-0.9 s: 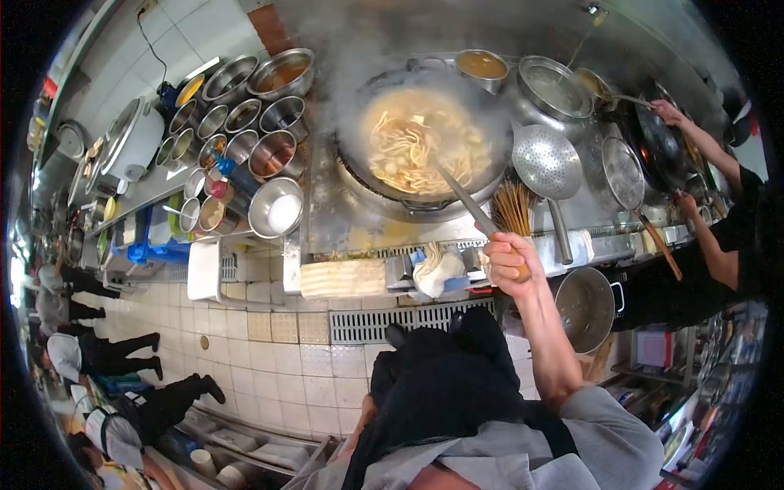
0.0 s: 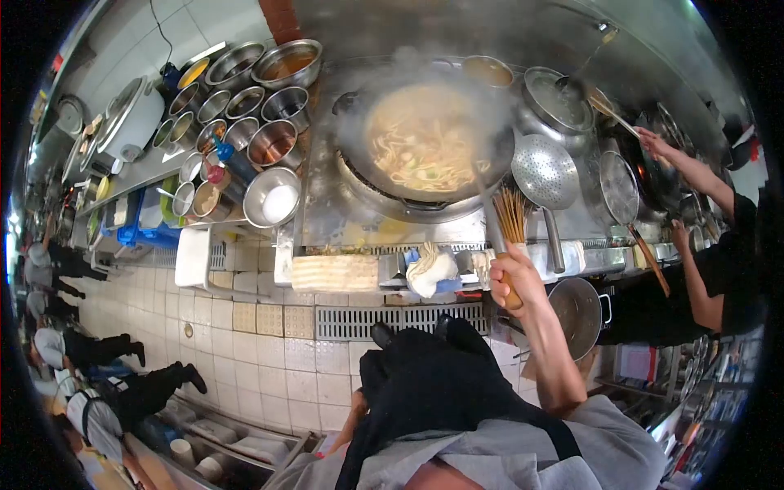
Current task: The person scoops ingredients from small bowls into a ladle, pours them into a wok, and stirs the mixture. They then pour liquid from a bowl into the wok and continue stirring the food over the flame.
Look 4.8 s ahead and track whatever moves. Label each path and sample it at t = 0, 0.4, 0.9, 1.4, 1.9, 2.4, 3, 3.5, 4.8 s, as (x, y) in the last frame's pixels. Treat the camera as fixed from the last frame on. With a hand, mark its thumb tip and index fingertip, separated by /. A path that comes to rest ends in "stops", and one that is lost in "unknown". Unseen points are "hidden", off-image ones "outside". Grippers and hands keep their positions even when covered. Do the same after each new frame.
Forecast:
long metal ladle with wooden handle: (489, 211) (510, 170) (473, 201) (487, 190) (512, 175) (491, 199) (491, 185) (499, 187) (507, 179)
steel bowl of white starch slurry: (272, 197) (272, 197) (272, 197) (271, 198) (284, 200) (376, 125) (417, 78) (415, 70) (419, 55)
left hand: (371, 391)/(370, 388) (365, 385)/(364, 380) (328, 360)/(328, 354) (268, 221)/(268, 225) (267, 228)/(266, 229) (337, 149)/(335, 153) (380, 92)/(375, 99) (379, 85)/(373, 92) (383, 66)/(378, 72)
right hand: (496, 258)/(496, 239) (523, 214)/(522, 184) (502, 240)/(497, 228) (491, 248)/(501, 215) (522, 235)/(525, 201) (519, 255)/(509, 230) (510, 243)/(505, 217) (502, 230)/(506, 206) (510, 223)/(512, 194)

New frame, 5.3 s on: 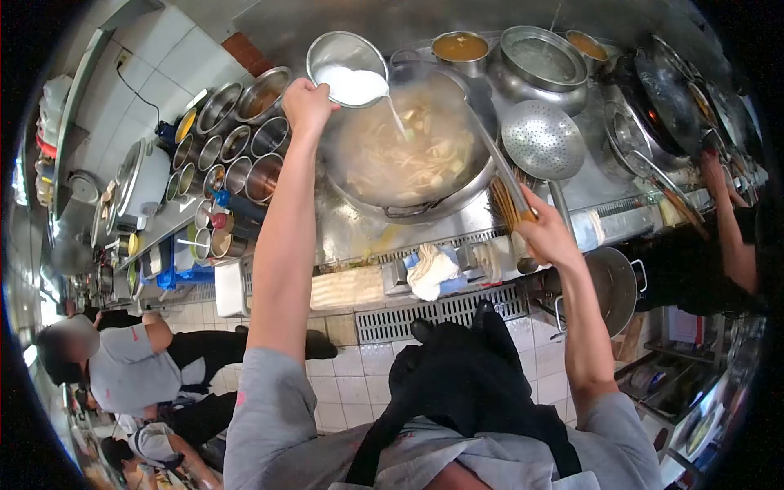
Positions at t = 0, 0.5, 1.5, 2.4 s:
long metal ladle with wooden handle: (499, 162) (459, 188) (450, 210) (452, 181)
right hand: (521, 230)/(518, 188) (497, 251)/(490, 218) (455, 262)/(455, 240) (472, 234)/(473, 206)

